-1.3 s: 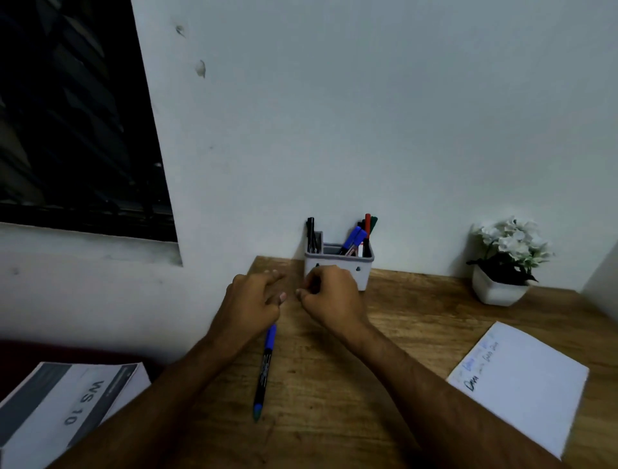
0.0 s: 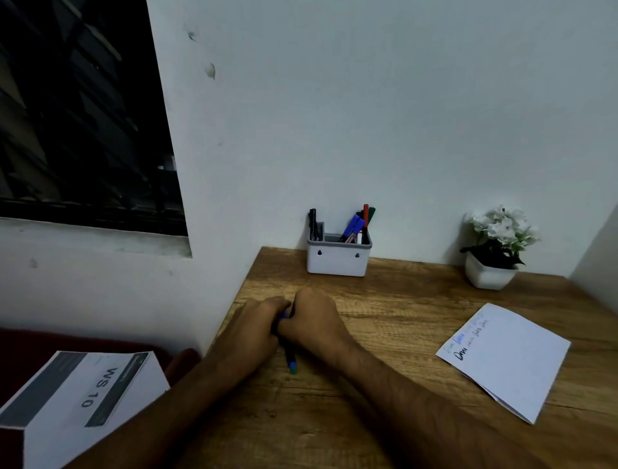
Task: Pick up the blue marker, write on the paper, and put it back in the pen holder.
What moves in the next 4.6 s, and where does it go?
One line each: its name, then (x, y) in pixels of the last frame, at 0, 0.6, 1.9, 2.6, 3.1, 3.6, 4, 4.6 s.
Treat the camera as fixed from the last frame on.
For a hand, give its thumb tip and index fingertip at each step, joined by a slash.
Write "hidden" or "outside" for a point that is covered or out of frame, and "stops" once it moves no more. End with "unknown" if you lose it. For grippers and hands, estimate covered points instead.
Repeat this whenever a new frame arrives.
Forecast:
blue marker with black barrel: (289, 348) (355, 298) (494, 301) (543, 301) (528, 304) stops
blue marker cap: (286, 313) (337, 297) (415, 304) (410, 302) stops
left hand: (276, 324)/(293, 300) (330, 300)/(351, 291) (415, 302)/(415, 298) (467, 331)/(479, 312) (469, 330)/(486, 308) (475, 333)/(482, 305) (474, 334)/(482, 311) (472, 335)/(481, 312)
right hand: (282, 322)/(295, 324) (341, 296)/(339, 296) (503, 299)/(490, 284) (519, 300)/(519, 301) (505, 309)/(502, 311) (504, 311)/(501, 310) (502, 311)/(502, 313) (501, 311)/(502, 317)

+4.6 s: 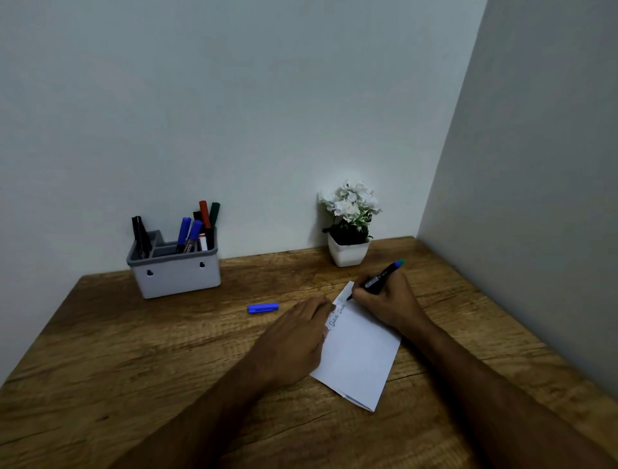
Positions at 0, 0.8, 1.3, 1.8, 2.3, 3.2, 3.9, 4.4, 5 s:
blue marker with black barrel: (378, 278) (380, 276) (380, 277) (382, 268) (345, 273) (346, 275) (335, 277) (266, 281) (157, 228)
blue marker cap: (263, 308) (263, 308) (263, 308) (263, 308) (266, 307) (269, 290) (288, 289) (229, 283) (157, 196)
left hand: (328, 325)/(336, 298) (329, 326)/(338, 297) (328, 325)/(338, 296) (312, 308)/(321, 287) (269, 309)/(273, 302) (271, 290)/(274, 282) (286, 288)/(297, 286) (239, 288)/(243, 277) (121, 223)/(130, 210)
right hand: (356, 290)/(356, 296) (358, 287)/(358, 292) (359, 287)/(361, 291) (358, 279)/(356, 278) (316, 281)/(318, 281) (324, 276)/(316, 274) (302, 284)/(309, 286) (271, 282)/(268, 274) (154, 232)/(158, 221)

